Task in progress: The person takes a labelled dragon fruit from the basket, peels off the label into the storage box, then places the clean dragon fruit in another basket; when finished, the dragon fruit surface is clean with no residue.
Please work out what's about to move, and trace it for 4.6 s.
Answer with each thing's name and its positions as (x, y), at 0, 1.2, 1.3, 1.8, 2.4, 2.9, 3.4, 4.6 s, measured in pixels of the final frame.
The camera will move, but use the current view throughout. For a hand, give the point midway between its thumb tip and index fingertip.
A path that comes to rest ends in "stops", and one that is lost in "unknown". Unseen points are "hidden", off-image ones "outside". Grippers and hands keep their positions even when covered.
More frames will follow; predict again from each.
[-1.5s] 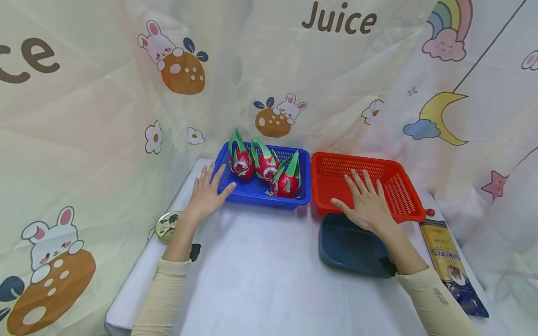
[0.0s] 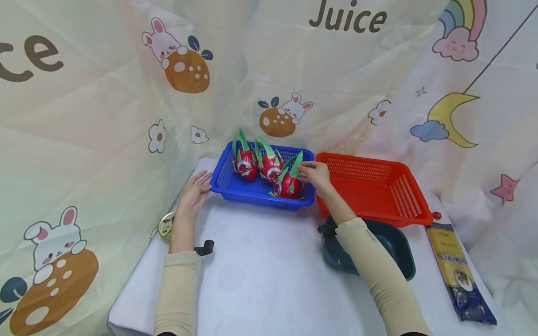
red dragon fruit with green leaves: (289, 184) (291, 177) (291, 178) (293, 198) (288, 227) (286, 240) stops
round red and white sticker label: hidden (284, 177) (284, 177) (291, 202) (287, 234) (285, 247) (292, 249) (292, 249)
left hand: (208, 178) (207, 178) (207, 179) (206, 178) (207, 178) (205, 176) (202, 172) (283, 204)
right hand: (302, 164) (314, 156) (314, 155) (314, 169) (304, 198) (300, 213) (305, 213) (307, 238)

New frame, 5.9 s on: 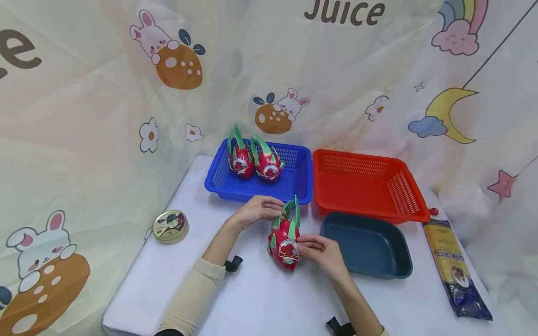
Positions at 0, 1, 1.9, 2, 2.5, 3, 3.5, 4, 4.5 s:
round red and white sticker label: (288, 251) (286, 249) (282, 249) (281, 250) (297, 242) (333, 221) (337, 230) (333, 237) (333, 238)
right hand: (302, 244) (299, 243) (295, 242) (294, 242) (307, 234) (342, 215) (346, 221) (344, 229) (346, 229)

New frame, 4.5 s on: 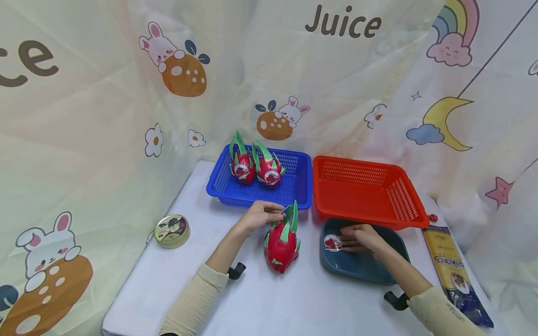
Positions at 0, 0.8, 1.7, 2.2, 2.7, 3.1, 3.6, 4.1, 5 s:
red dragon fruit with green leaves: (282, 246) (282, 246) (282, 247) (282, 247) (284, 250) (291, 246) (316, 216) (331, 190) (335, 175)
left hand: (286, 214) (284, 214) (285, 213) (284, 213) (285, 209) (283, 204) (297, 211) (316, 215) (322, 208)
right hand: (346, 234) (342, 234) (312, 220) (297, 221) (296, 222) (305, 215) (334, 183) (347, 160) (350, 150)

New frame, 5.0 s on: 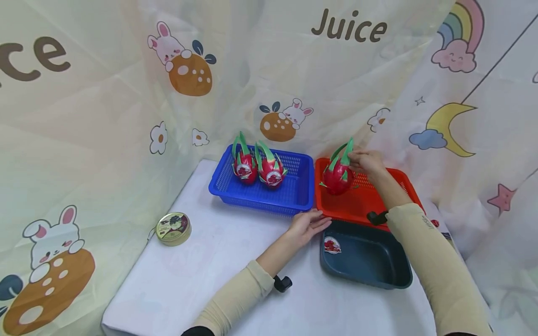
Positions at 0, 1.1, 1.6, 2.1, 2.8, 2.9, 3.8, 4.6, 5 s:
red dragon fruit with green leaves: (271, 172) (271, 172) (271, 172) (271, 172) (271, 172) (271, 172) (270, 171) (279, 169) (285, 169)
left hand: (324, 210) (321, 211) (309, 214) (281, 212) (262, 208) (259, 207) (247, 200) stops
right hand: (352, 153) (342, 160) (347, 157) (333, 146) (290, 146) (285, 145) (271, 150) (289, 149) (300, 147)

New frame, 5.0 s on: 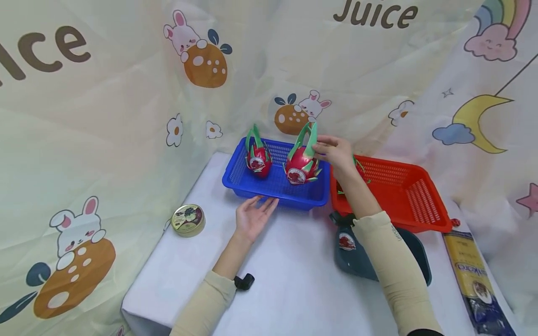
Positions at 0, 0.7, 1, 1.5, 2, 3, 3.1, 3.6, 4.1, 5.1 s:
red dragon fruit with green leaves: (301, 164) (301, 188) (305, 196) (303, 219) (301, 244) (294, 243) (293, 242) (296, 246) (301, 246) (296, 247)
round red and white sticker label: (296, 175) (298, 200) (301, 211) (298, 234) (297, 258) (286, 252) (283, 251) (291, 256) (304, 253) (300, 252)
left hand: (261, 196) (262, 195) (262, 194) (261, 194) (260, 194) (282, 213) (284, 219) (286, 230) (291, 229) (291, 224)
right hand: (316, 141) (320, 160) (324, 172) (321, 195) (316, 219) (311, 212) (309, 213) (319, 220) (319, 244) (313, 244)

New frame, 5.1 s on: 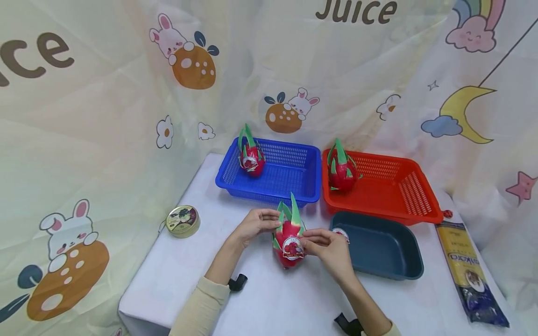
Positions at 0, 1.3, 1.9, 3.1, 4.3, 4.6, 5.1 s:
round red and white sticker label: (293, 248) (287, 246) (284, 247) (285, 244) (331, 225) (342, 225) (357, 230)
right hand: (304, 239) (296, 239) (290, 241) (292, 237) (340, 219) (352, 219) (366, 226)

